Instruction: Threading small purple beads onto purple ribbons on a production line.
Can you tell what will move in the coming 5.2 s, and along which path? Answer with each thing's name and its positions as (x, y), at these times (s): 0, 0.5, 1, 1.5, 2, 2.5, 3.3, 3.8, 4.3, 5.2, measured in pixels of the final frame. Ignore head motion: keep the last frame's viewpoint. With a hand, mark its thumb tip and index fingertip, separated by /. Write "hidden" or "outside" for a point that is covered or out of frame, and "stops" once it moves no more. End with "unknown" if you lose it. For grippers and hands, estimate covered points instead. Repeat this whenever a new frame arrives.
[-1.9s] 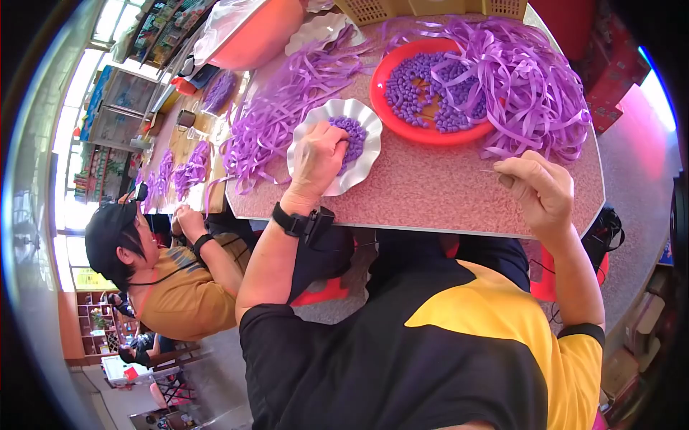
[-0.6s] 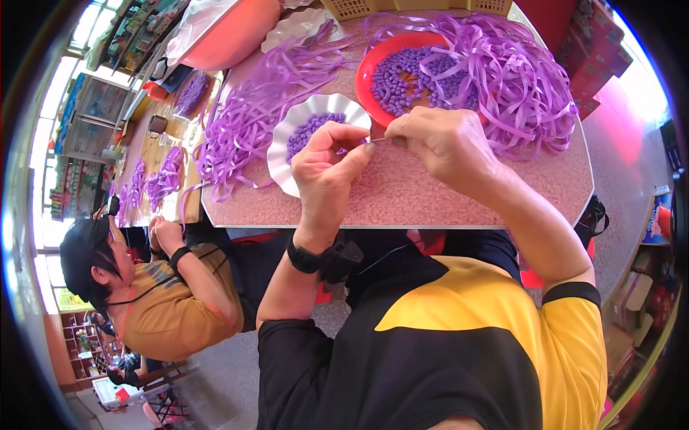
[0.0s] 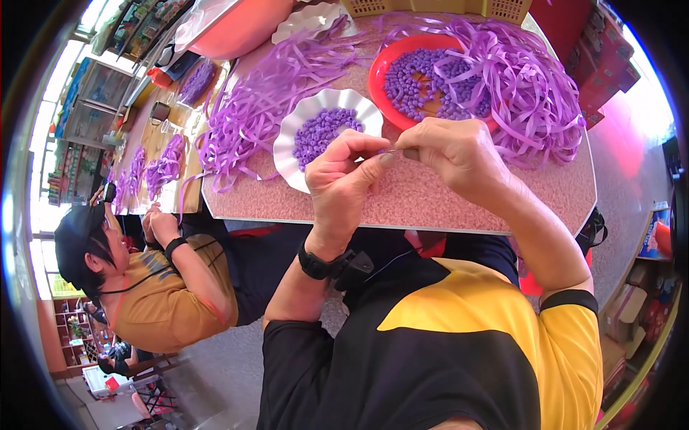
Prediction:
thin metal needle: (393, 149) (406, 156) (408, 170) (403, 163) (403, 157) (388, 155) (394, 153) (399, 139) (472, 134) (487, 142)
small purple bead: (385, 152) (399, 160) (401, 171) (412, 163) hidden hidden hidden hidden hidden hidden
small purple bead: hidden hidden hidden hidden hidden (351, 152) (383, 155) (383, 158) hidden hidden
left hand: (387, 155)/(383, 144) (401, 164)/(396, 152) (406, 180)/(399, 168) (382, 171)/(376, 155) (308, 161)/(303, 151) (342, 154)/(346, 142) (374, 157)/(382, 147) (370, 159)/(386, 152) (351, 7)/(360, 8) (306, 14)/(313, 18)
right hand: (422, 146)/(407, 140) (423, 156)/(416, 151) (424, 171)/(419, 163) (424, 167)/(413, 153) (428, 159)/(410, 153) (429, 156)/(406, 148) (434, 157)/(408, 147) (433, 139)/(417, 137) (493, 145)/(484, 134) (503, 148)/(498, 138)

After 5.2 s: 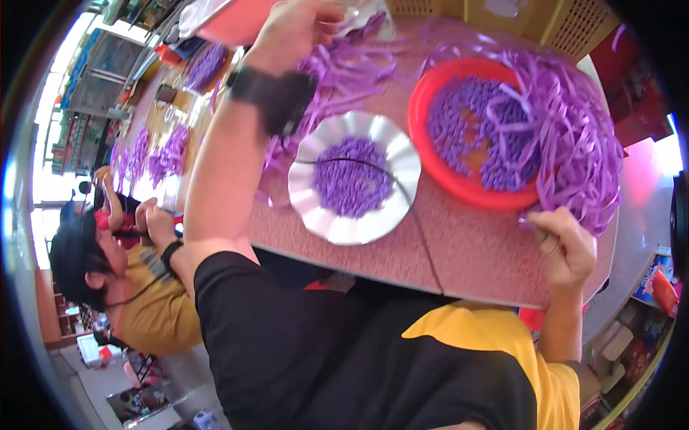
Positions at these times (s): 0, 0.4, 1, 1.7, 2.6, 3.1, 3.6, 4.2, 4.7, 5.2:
thin metal needle: (523, 220) (517, 229) (510, 220) (453, 238) (465, 238) hidden hidden hidden (434, 316) hidden
small purple bead: hidden hidden hidden (443, 237) (460, 239) hidden hidden hidden hidden hidden
purple ribbon: hidden hidden hidden hidden hidden (512, 175) (542, 194) (501, 235) (470, 268) (539, 224)
left hand: (336, 11)/(344, 16) (328, 188)/(324, 175) (317, 173)/(322, 166) (429, 233)/(442, 222) (454, 244)/(459, 228) (500, 176)/(501, 163) (532, 204)/(532, 200) (487, 214)/(503, 220) (462, 239)/(478, 243) (435, 261)/(445, 261)
right hand: (538, 231)/(536, 219) (536, 238)/(532, 229) (528, 231)/(522, 224) (491, 248)/(475, 239) (493, 248)/(484, 238) (572, 209)/(569, 189) (560, 175)/(550, 156) (491, 286)/(482, 272) (459, 324)/(456, 313) (637, 167)/(639, 145)

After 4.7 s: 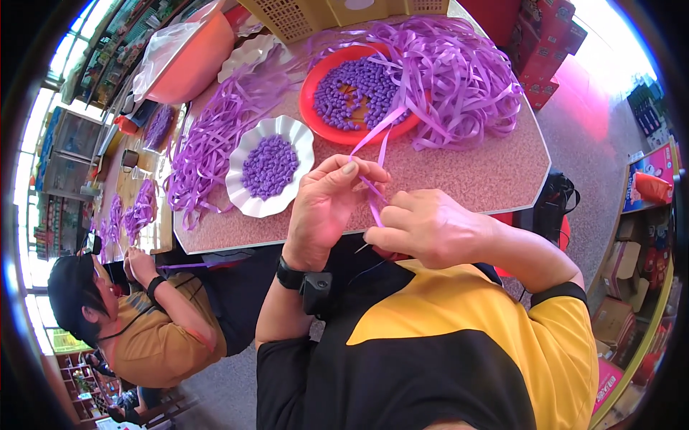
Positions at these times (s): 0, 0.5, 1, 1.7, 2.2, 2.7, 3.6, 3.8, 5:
purple ribbon: (372, 187) (407, 119) (347, 169) (283, 186) (345, 153) (400, 81) outside outside (369, 91)
left hand: (350, 164)/(370, 165) (334, 188)/(348, 190) (310, 194)/(323, 195) (135, 223)/(150, 221) (298, 139)/(316, 140) (328, 146)/(340, 147) unknown
right hand: (394, 251)/(382, 237) (487, 35)/(474, 17) (430, 68)/(420, 54) (424, 92)/(413, 84) (382, 59)/(354, 48) outside (433, 62)/(424, 56) (466, 93)/(459, 82) (409, 74)/(397, 65)

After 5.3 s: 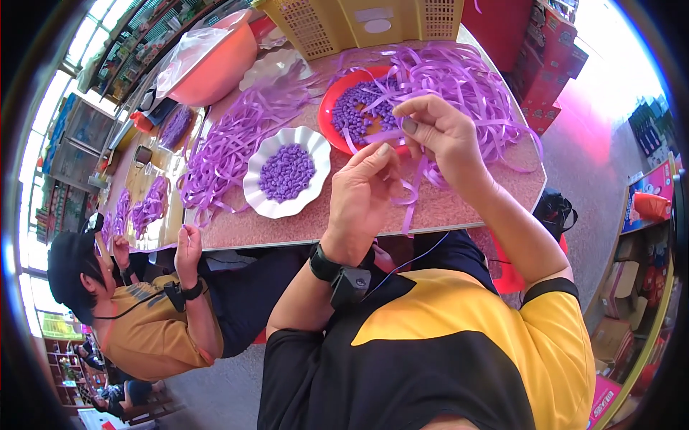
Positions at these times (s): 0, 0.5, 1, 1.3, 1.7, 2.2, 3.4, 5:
thin metal needle: hidden hidden (375, 175) (372, 181) (376, 181) (384, 180) (390, 184) hidden
purple ribbon: (382, 135) (374, 158) (379, 213) (372, 221) (378, 225) (379, 220) (382, 189) (345, 100)
left hand: (381, 147)/(392, 139) (342, 153)/(354, 145) (350, 184)/(359, 179) (356, 187)/(363, 185) (365, 189)/(370, 184) (372, 187)/(374, 184) (374, 192)/(372, 190) (291, 42)/(291, 41)
right hand: (404, 124)/(397, 115) (403, 161)/(393, 149) (402, 173)/(392, 166) (401, 177)/(388, 170) (405, 178)/(390, 172) (412, 184)/(399, 173) (426, 182)/(405, 175) (455, 149)/(447, 147)

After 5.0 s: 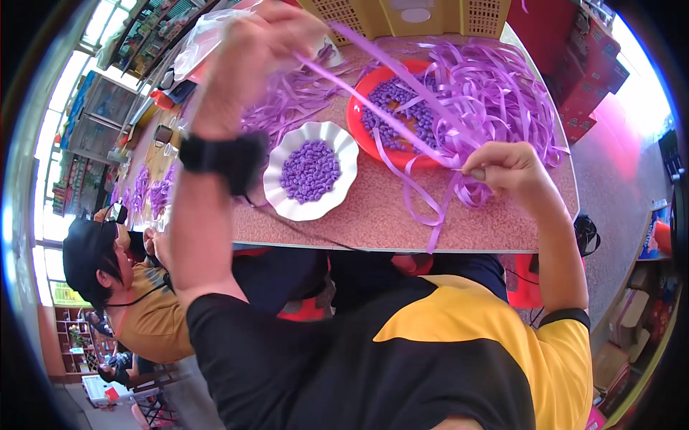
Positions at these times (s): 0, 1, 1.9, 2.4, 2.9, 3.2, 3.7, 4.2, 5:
purple ribbon: (371, 105) (412, 145) (255, 104) hidden hidden hidden hidden hidden hidden
tangled bunch of purple ribbons: (495, 105) (495, 105) (478, 111) stops
left hand: (309, 34)/(309, 31) (409, 155)/(411, 149) (205, 70)/(207, 71) (301, 134)/(301, 131) (305, 190)/(304, 183) (316, 186)/(318, 180) (318, 183)/(319, 176) (302, 199)/(302, 189) (314, 181)/(315, 177)
right hand: (489, 169)/(481, 167) (489, 141)/(483, 117) (504, 91)/(501, 97) (511, 90)/(506, 75) (453, 152)/(443, 143) (445, 159)/(435, 151) (450, 157)/(440, 151) stops

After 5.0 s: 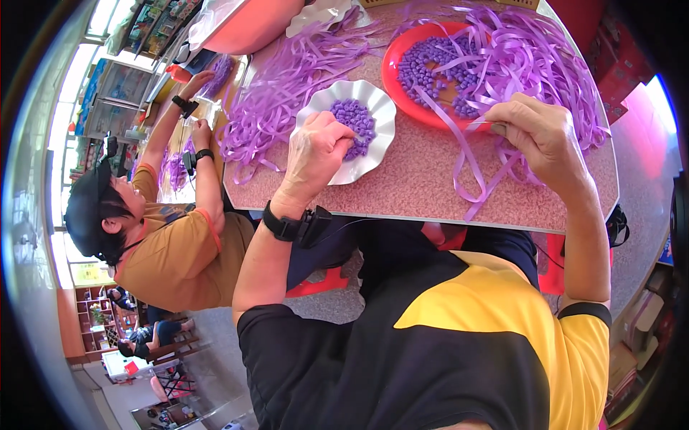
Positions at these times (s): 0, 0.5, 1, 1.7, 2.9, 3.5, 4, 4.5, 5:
thin metal needle: (479, 120) (477, 125) (479, 123) hidden (407, 146) (417, 155) (416, 160) (418, 161) (411, 163)
small purple bead: hidden hidden hidden hidden (393, 149) (406, 157) (407, 162) (407, 162) (421, 163)
left hand: (350, 142)/(351, 137) (351, 143)/(352, 138) (350, 144)/(354, 140) (349, 140)/(353, 135) (384, 150)/(391, 143) (402, 160)/(407, 152) (407, 167)/(406, 155) (407, 167)/(405, 153) (407, 166)/(401, 149)
right hand: (503, 124)/(494, 116) (503, 127)/(493, 119) (504, 126)/(493, 118) (502, 121)/(492, 113) (445, 152)/(429, 141) (450, 156)/(434, 149) (442, 161)/(430, 153) stops

